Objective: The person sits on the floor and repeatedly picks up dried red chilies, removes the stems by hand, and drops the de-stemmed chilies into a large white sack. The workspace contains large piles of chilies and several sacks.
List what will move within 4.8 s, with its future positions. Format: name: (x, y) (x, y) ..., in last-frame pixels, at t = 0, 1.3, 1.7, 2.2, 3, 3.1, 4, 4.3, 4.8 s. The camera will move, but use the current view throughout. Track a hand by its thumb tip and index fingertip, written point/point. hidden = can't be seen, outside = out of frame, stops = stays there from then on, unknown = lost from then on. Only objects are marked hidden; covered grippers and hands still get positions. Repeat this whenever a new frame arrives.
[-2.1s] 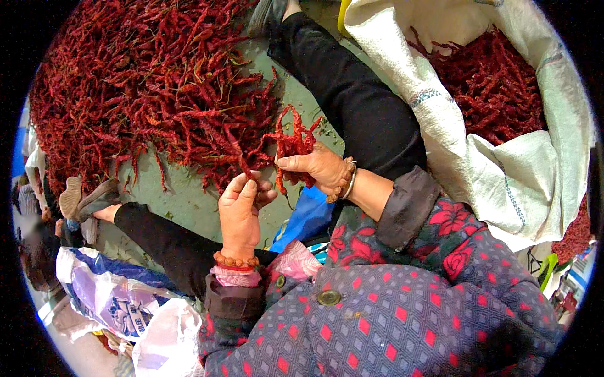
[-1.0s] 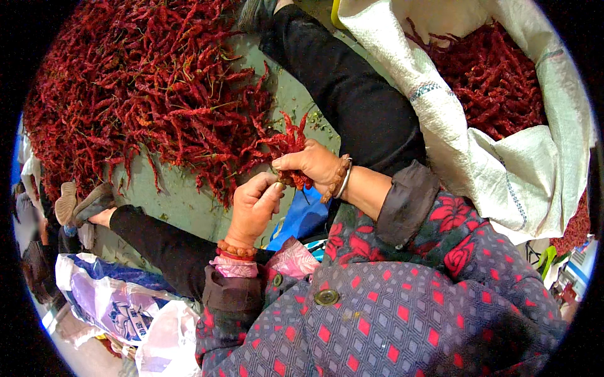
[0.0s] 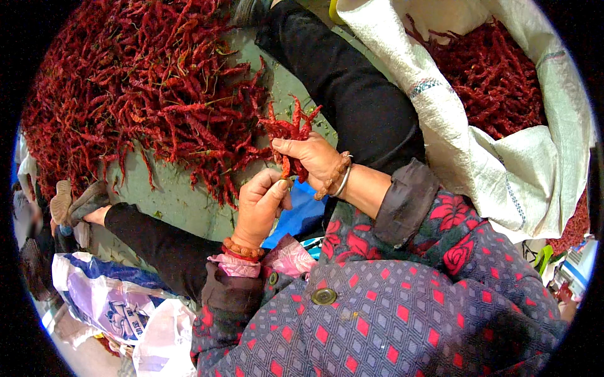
bunch of dried red chilies: (291, 135) (297, 128) (294, 135) (269, 164) (271, 160) (280, 148) (294, 129) (292, 130) (290, 132)
dried red chili: hidden hidden (184, 190) (240, 170) hidden hidden hidden hidden hidden
left hand: (284, 182)/(288, 186) (216, 189)/(208, 187) (190, 189)/(194, 191) (272, 183)/(274, 183) (247, 172)/(251, 169) (243, 173)/(249, 170) (238, 200)/(238, 189) (212, 207)/(209, 205) (218, 196)/(213, 192)
right hand: (276, 140)/(273, 140) (284, 143)/(276, 137) (278, 150)/(276, 147) (267, 190)/(261, 182) (269, 187)/(261, 176) (270, 168)/(266, 163) (277, 144)/(277, 139) (277, 146)/(275, 140) (276, 150)/(274, 147)

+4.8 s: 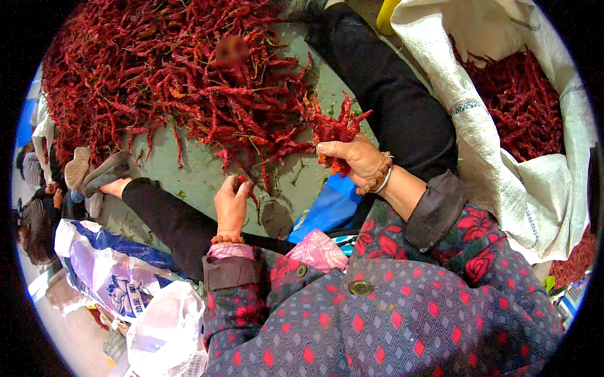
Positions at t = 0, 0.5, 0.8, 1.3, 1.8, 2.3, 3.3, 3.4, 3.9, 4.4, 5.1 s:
bunch of dried red chilies: (336, 130) (311, 167) (301, 168) (292, 199) (317, 173) (332, 173) (338, 223) (335, 226) (328, 231) (352, 209) (327, 249)
dried red chili: (246, 187) (273, 188) hidden hidden hidden hidden hidden hidden hidden hidden hidden
left hand: (247, 184)/(242, 180) (288, 189)/(286, 179) (271, 194)/(272, 195) (280, 219)/(282, 217) (257, 234)/(260, 234) (271, 227)/(269, 218) (273, 265)/(279, 262) (283, 264)/(288, 258) (296, 260)/(303, 260) (266, 261)/(276, 264) (288, 258)/(289, 267)
right hand: (320, 145)/(318, 143) (300, 189)/(292, 178) (294, 192)/(293, 190) (303, 215)/(282, 194) (322, 161)/(302, 160) (318, 200)/(303, 184) (330, 242)/(323, 230) (328, 247)/(320, 230) (327, 256)/(318, 239) (341, 239)/(332, 218) (336, 263)/(319, 244)

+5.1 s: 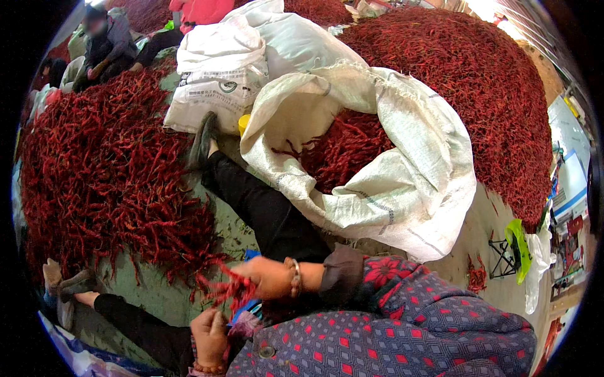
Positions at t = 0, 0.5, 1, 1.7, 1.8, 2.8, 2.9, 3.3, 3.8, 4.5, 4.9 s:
bunch of long dried red chilies: hidden hidden hidden hidden hidden hidden hidden (224, 251) (224, 245) (228, 234) (222, 244)
left hand: (219, 313)/(224, 322) (181, 316)/(178, 309) (165, 299)/(164, 300) (185, 299)/(181, 300) (186, 294)/(185, 294) (188, 291)/(185, 285) (190, 292)/(189, 290) (227, 279)/(229, 278) (231, 273)/(233, 276) (226, 288)/(225, 281) (210, 271)/(213, 273)
right hand: (242, 296)/(225, 285) (377, 119)/(381, 94) (331, 124)/(331, 127) (233, 268)/(234, 269) (232, 264)/(232, 266) (227, 251)/(223, 253) (225, 256)/(223, 258) (221, 262)/(221, 263) (220, 249)/(224, 255) (220, 242)/(223, 243) (218, 255)/(222, 256)

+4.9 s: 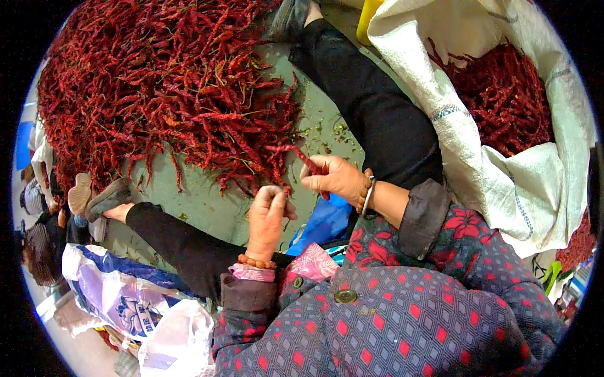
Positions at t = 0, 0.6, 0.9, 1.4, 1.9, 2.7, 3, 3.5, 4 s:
bunch of long dried red chilies: (311, 165) (308, 165) (313, 165) (313, 170) (314, 163) (327, 150) (330, 143) (319, 167) (317, 163)
dried red chili: hidden hidden hidden hidden hidden hidden hidden (265, 204) (305, 195)
left hand: (282, 194)/(285, 196) (291, 185)/(297, 182) (301, 197)/(307, 199) (307, 202)/(310, 210) (298, 189)/(304, 199) (257, 237)/(254, 230) (257, 197)/(250, 199) (268, 210)/(273, 204) (303, 215)/(307, 208)
right hand: (302, 183)/(305, 180) (304, 181)/(305, 178) (303, 179)/(303, 179) (304, 186)/(307, 188) (305, 172)/(307, 174) (311, 161)/(314, 164) (311, 158)/(323, 168) (300, 183)/(303, 185) (302, 175)/(304, 178)

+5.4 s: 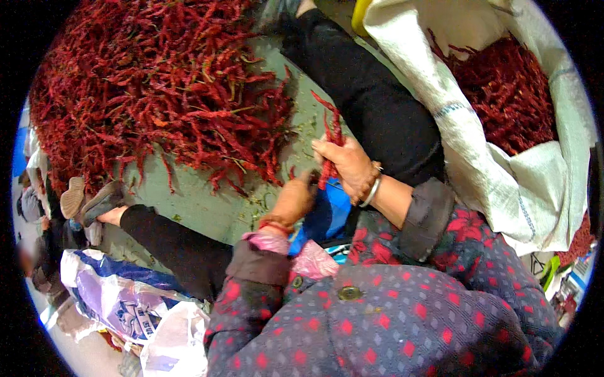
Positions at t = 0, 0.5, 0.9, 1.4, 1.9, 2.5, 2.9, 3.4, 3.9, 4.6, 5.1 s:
bunch of long dried red chilies: (332, 139) (309, 173) (312, 162) (316, 152) (327, 148) (320, 151) (315, 159) (322, 147) (304, 177) (302, 239) (307, 183)
dried red chili: hidden hidden hidden hidden hidden (256, 149) (289, 163) hidden hidden hidden hidden
left hand: (316, 184)/(313, 176) (303, 204)/(301, 199) (297, 197)/(304, 200) (301, 213)/(306, 209) (237, 167)/(240, 159) (244, 171)/(244, 163) (297, 191)/(295, 192) (267, 179)/(273, 182) (274, 174)/(281, 173) (292, 243)/(291, 239) (266, 238)/(261, 226)
right hand: (315, 143)/(318, 150) (298, 192)/(297, 189) (298, 174)/(301, 175) (302, 162)/(304, 163) (307, 157)/(314, 159) (304, 166)/(300, 161) (297, 176)/(293, 166) (307, 155)/(305, 152) (298, 200)/(291, 192) (310, 248)/(304, 240) (298, 198)/(292, 194)

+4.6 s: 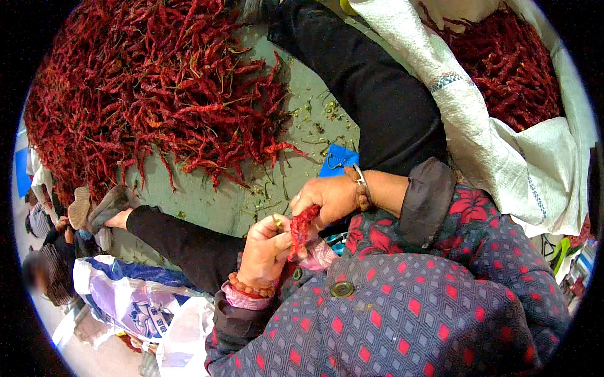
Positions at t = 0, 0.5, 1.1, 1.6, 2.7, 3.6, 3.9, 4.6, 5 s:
bunch of long dried red chilies: (301, 229) (301, 171) (314, 136) (313, 139) (306, 143) (308, 140) (309, 140) (316, 133) (314, 135)
orange-red dried chili: hidden hidden hidden (183, 187) (288, 164) (292, 163) (294, 161) hidden hidden
left hand: (289, 234)/(288, 231) (268, 230)/(262, 218) (225, 174)/(216, 164) (166, 211)/(165, 203) (288, 185)/(292, 184) (290, 177)/(294, 178) (291, 179)/(296, 177) (230, 212)/(230, 203) (207, 199)/(206, 192)
right hand: (310, 238)/(304, 230) (293, 188)/(287, 184) (298, 150)/(302, 145) (297, 152)/(298, 148) (294, 156)/(286, 152) (294, 155)/(290, 150) (296, 153)/(292, 151) (305, 143)/(297, 138) (300, 146)/(302, 144)

